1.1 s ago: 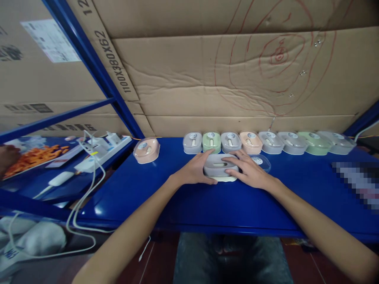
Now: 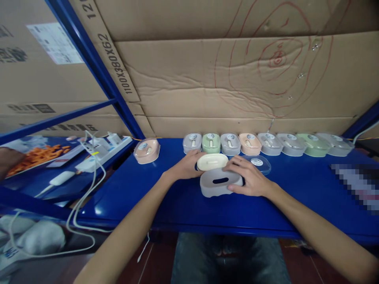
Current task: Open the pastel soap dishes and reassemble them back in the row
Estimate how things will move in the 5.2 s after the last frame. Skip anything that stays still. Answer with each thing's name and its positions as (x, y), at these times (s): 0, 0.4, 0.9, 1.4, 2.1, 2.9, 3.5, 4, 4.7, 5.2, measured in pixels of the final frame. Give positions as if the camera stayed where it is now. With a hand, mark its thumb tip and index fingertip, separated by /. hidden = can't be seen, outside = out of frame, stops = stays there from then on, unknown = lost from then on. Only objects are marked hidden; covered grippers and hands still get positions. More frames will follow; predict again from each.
grey slotted soap dish tray: (221, 182) (217, 186) (217, 185) (217, 185) (216, 185) (217, 186) (217, 186) (219, 181) (221, 164) (219, 168)
cream soap dish base: (212, 162) (212, 162) (212, 162) (212, 162) (212, 161) (212, 162) (212, 162) (212, 161) (216, 177) (218, 169)
left hand: (207, 173)/(211, 159) (205, 172)/(209, 155) (205, 173)/(208, 154) (204, 173)/(208, 154) (205, 173)/(208, 155) (205, 173)/(208, 155) (205, 173)/(208, 155) (203, 174)/(208, 155) (207, 181)/(213, 152) (208, 184)/(211, 148)
right hand: (226, 188)/(222, 173) (223, 200)/(219, 174) (223, 203)/(216, 170) (223, 203)/(216, 170) (223, 204)/(216, 170) (222, 205)/(215, 172) (222, 203)/(215, 170) (224, 195)/(218, 168) (224, 176)/(224, 155) (222, 181)/(220, 160)

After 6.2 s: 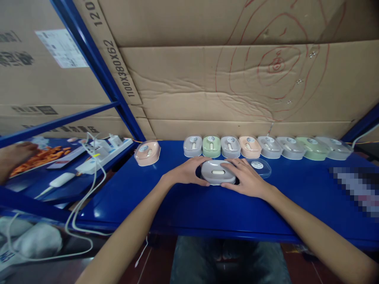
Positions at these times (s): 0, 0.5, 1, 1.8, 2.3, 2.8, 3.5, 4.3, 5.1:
grey slotted soap dish tray: (218, 172) (218, 173) (216, 171) (216, 168) (228, 176) stops
clear soap dish lid with sticker: (259, 167) (259, 167) (247, 168) (248, 161) (234, 170) (230, 173) stops
left hand: (210, 187)/(215, 161) (212, 186)/(215, 162) (210, 184)/(212, 160) (210, 182)/(212, 158) (223, 190)/(224, 162) (227, 191)/(225, 161) stops
right hand: (222, 185)/(220, 166) (230, 174)/(228, 159) (239, 177)/(235, 163) (240, 170)/(239, 154) (228, 179)/(221, 162) (224, 187)/(219, 163) (224, 186)/(218, 165) (224, 185)/(219, 166) (224, 181)/(219, 166)

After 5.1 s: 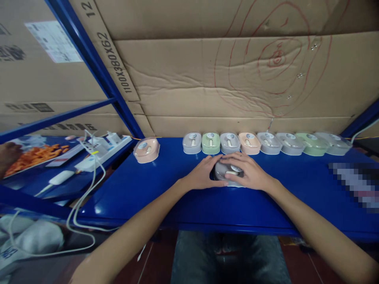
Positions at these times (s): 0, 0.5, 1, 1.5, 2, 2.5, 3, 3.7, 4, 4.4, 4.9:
grey slotted soap dish tray: (229, 174) (230, 174) (230, 173) (230, 174) (217, 175) (169, 165) (170, 154) (175, 143) stops
clear soap dish lid with sticker: (230, 170) (231, 170) (231, 169) (231, 170) (218, 171) (169, 161) (170, 150) (175, 140) stops
peach slotted soap dish tray: (146, 151) (146, 151) (146, 151) (146, 151) (146, 151) (146, 151) (146, 151) (146, 151) (146, 151) (149, 147) (165, 173)
clear soap dish lid with sticker: (146, 148) (146, 148) (146, 148) (146, 148) (146, 148) (146, 148) (146, 148) (146, 148) (146, 148) (149, 144) (165, 169)
left hand: (229, 186)/(225, 156) (227, 186)/(226, 159) (227, 187)/(225, 160) (226, 187)/(227, 159) (214, 189)/(214, 160) (176, 170)/(160, 158) (175, 163)/(164, 151) (176, 150)/(171, 140) (177, 149)/(171, 140) (158, 144)/(148, 143) (168, 178)/(167, 163)
right hand: (224, 177)/(218, 163) (233, 157)/(223, 159) (237, 150)/(228, 159) (239, 148)/(228, 158) (240, 147)/(229, 156) (241, 147)/(228, 157) (240, 148)/(227, 157) (238, 148)/(227, 158) (238, 148)/(227, 158) (238, 148)/(227, 158) (232, 153)/(225, 159)

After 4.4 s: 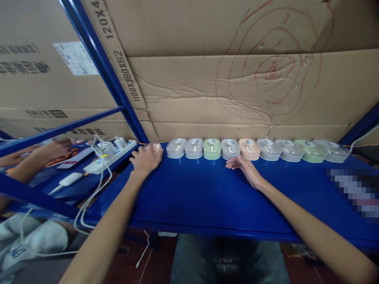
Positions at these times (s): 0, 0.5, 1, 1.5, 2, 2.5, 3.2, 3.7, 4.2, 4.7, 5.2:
peach slotted soap dish tray: (154, 151) (169, 175) (226, 174) (223, 171) (221, 172) (212, 169) (214, 170) (220, 172) (220, 173) (220, 171) (221, 169)
cream soap dish base: hidden hidden hidden hidden (219, 173) (209, 170) (212, 170) (220, 173) stops
clear soap dish lid with sticker: (154, 148) (169, 172) (226, 169) (223, 168) (233, 160) (244, 164) (243, 167) (257, 167) stops
left hand: (161, 148)/(152, 147) (171, 181)/(169, 167) (220, 185)/(232, 166) (222, 188)/(223, 158) (218, 187)/(219, 152) (206, 182)/(211, 163) (209, 183)/(218, 162) (219, 188)/(222, 163) (217, 189)/(221, 161) (216, 189)/(220, 158) (216, 187)/(220, 158)
right hand: (237, 154)/(227, 163) (232, 158)/(225, 164) (227, 172)/(226, 158) (223, 184)/(224, 159) (232, 170)/(232, 156) (245, 172)/(241, 158) (246, 179)/(239, 160) (226, 185)/(223, 163) (225, 184)/(220, 166) (225, 182)/(219, 165) (225, 181)/(219, 167)

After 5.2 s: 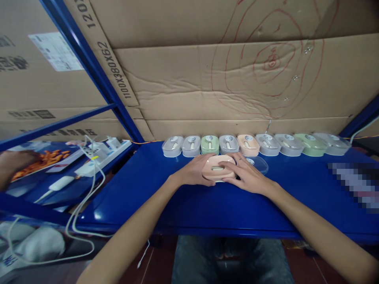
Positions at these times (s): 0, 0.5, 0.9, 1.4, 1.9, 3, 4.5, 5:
peach slotted soap dish tray: (219, 168) (223, 163) (224, 176) (217, 190) (214, 192) (214, 192) (221, 164) (219, 166)
cream soap dish base: (219, 170) (220, 178) (211, 162) (214, 165) (214, 165) (214, 165) (217, 178) (217, 178)
left hand: (215, 186)/(219, 155) (216, 186)/(214, 148) (212, 179)/(216, 156) (214, 176)/(216, 160) (212, 177)/(214, 156) (211, 176)/(214, 156) (212, 184)/(214, 156) (213, 179)/(215, 157)
right hand: (225, 179)/(218, 165) (228, 171)/(225, 159) (230, 181)/(228, 167) (224, 203)/(218, 177) (224, 215)/(212, 177) (223, 213)/(212, 176) (225, 176)/(222, 153) (223, 178)/(218, 159)

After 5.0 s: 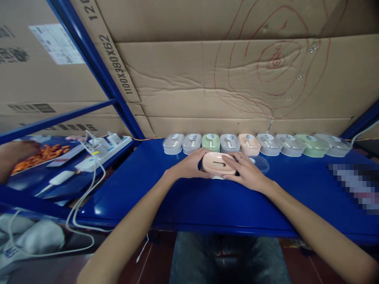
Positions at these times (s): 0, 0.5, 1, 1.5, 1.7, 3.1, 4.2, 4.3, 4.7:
peach slotted soap dish tray: (219, 164) (218, 166) (218, 166) (218, 167) (218, 167) (226, 170) stops
cream soap dish base: (217, 177) (218, 167) (218, 167) (218, 167) (218, 167) hidden hidden hidden hidden
clear soap dish lid with sticker: (259, 163) (259, 163) (259, 163) (259, 163) (259, 163) (229, 165) (227, 166) stops
left hand: (214, 178)/(216, 156) (213, 179)/(214, 159) (212, 180)/(213, 161) (213, 182)/(213, 162) (213, 182)/(215, 158) (225, 184)/(225, 159) (226, 184)/(223, 155) stops

